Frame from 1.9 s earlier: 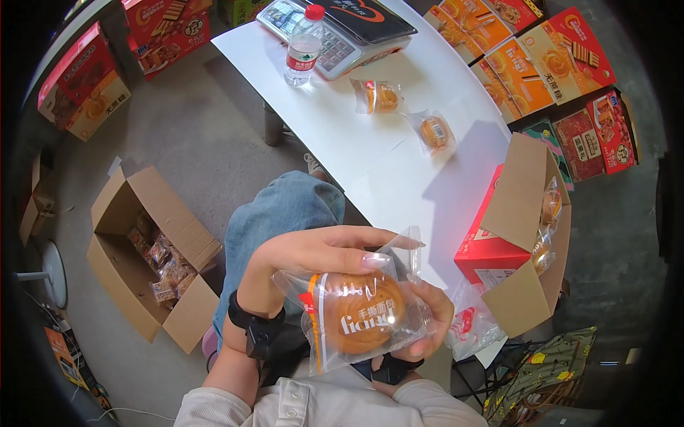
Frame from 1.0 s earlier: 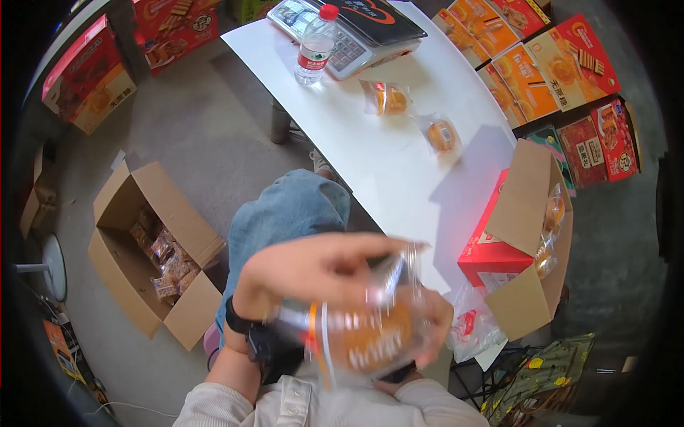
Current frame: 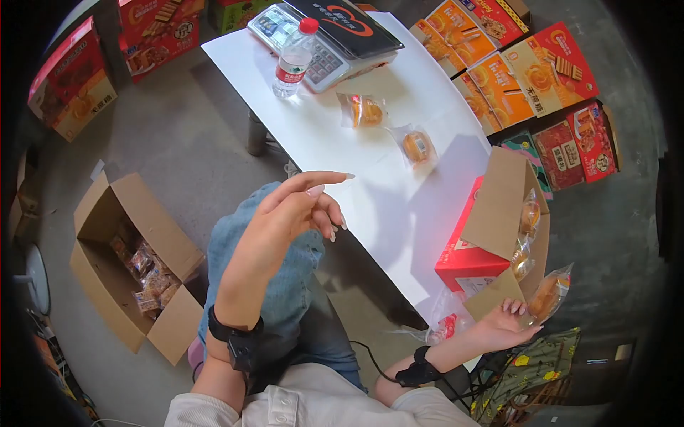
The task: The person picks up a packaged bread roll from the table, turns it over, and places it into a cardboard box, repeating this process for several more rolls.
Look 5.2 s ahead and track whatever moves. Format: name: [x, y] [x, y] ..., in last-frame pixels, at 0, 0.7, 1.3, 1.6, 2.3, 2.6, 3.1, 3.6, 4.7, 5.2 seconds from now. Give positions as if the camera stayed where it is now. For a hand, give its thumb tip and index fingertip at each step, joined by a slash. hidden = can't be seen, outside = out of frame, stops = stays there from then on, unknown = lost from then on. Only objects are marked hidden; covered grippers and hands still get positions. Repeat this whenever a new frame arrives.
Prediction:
bread roll in clear wrapper: [547, 297] [550, 266] [533, 237] stops
bread roll in clear wrapper: [366, 111] [366, 111] [366, 111] [366, 111] [354, 113] [336, 131] [343, 217] [367, 232] [400, 251] [450, 238]
left hand: [315, 190]/[345, 186] [321, 194]/[348, 192] [315, 184]/[337, 178] [296, 176]/[287, 164] [277, 167]/[260, 149] [297, 170]/[272, 133] [316, 191]/[331, 178] [352, 206]/[362, 195] [381, 233]/[390, 210] [363, 207]/[371, 174]
right hand: [541, 323]/[539, 303] [537, 275]/[557, 274] [524, 256]/[529, 251] [460, 230]/[471, 217] [341, 127]/[377, 106] [316, 160]/[381, 121] [344, 287]/[409, 204] [358, 302]/[432, 218] [412, 303]/[427, 240] [437, 277]/[450, 238]

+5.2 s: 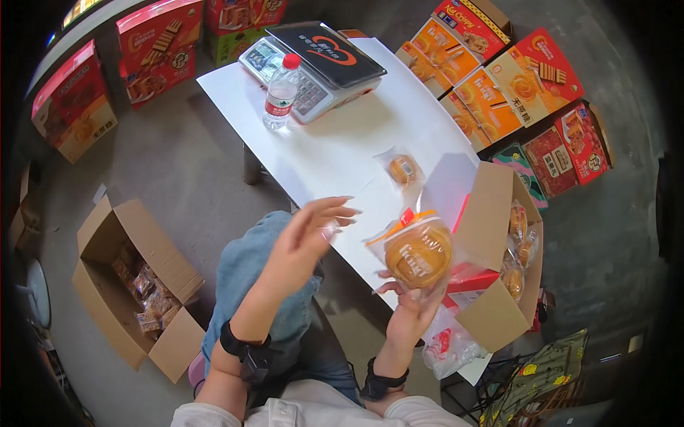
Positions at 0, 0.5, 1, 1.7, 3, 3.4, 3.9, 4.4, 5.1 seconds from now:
bread roll in clear wrapper: [418, 252] [330, 243] [371, 286] [520, 264] [512, 257] stops
bread roll in clear wrapper: [403, 169] [403, 169] [403, 169] [403, 169] [402, 169] [384, 170] [354, 218] [356, 262] [360, 276]
left hand: [334, 228]/[346, 198] [243, 218]/[329, 201] [362, 291]/[373, 251] [351, 263]/[355, 260] [323, 231]/[328, 232] [300, 209]/[308, 196] [328, 233]/[320, 212] [325, 261]/[316, 233] [334, 262]/[325, 216]
right hand: [412, 289]/[428, 254] [397, 340]/[458, 281] [350, 301]/[394, 267] [518, 269]/[544, 265] [400, 182]/[409, 190] [409, 186]/[404, 202] [362, 258]/[356, 284] [413, 310]/[414, 239] [375, 322]/[413, 254]

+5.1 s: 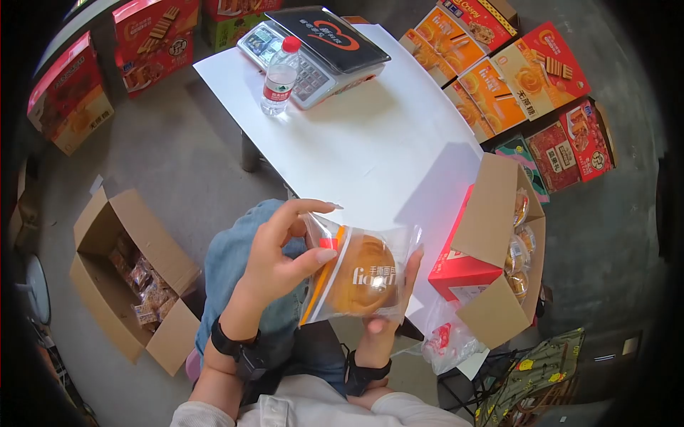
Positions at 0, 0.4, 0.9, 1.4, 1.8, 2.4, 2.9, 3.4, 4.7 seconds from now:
bread roll in clear wrapper: [361, 275] [370, 280] [382, 295] [430, 280] [526, 266] [528, 265] [528, 266] [529, 266] [520, 266]
left hand: [334, 259]/[325, 208] [335, 261]/[330, 223] [350, 271]/[343, 230] [339, 238]/[346, 227] [310, 217]/[317, 210] [314, 216]/[326, 209] [317, 215]/[325, 208] [320, 216]/[329, 210] [314, 225]/[325, 212]
right hand: [377, 323]/[417, 249] [343, 321]/[411, 261] [356, 322]/[419, 270] [402, 302]/[462, 271] [509, 286]/[528, 288] [504, 283]/[527, 290] [505, 283]/[527, 289] [505, 283]/[526, 290] [512, 287]/[529, 283]

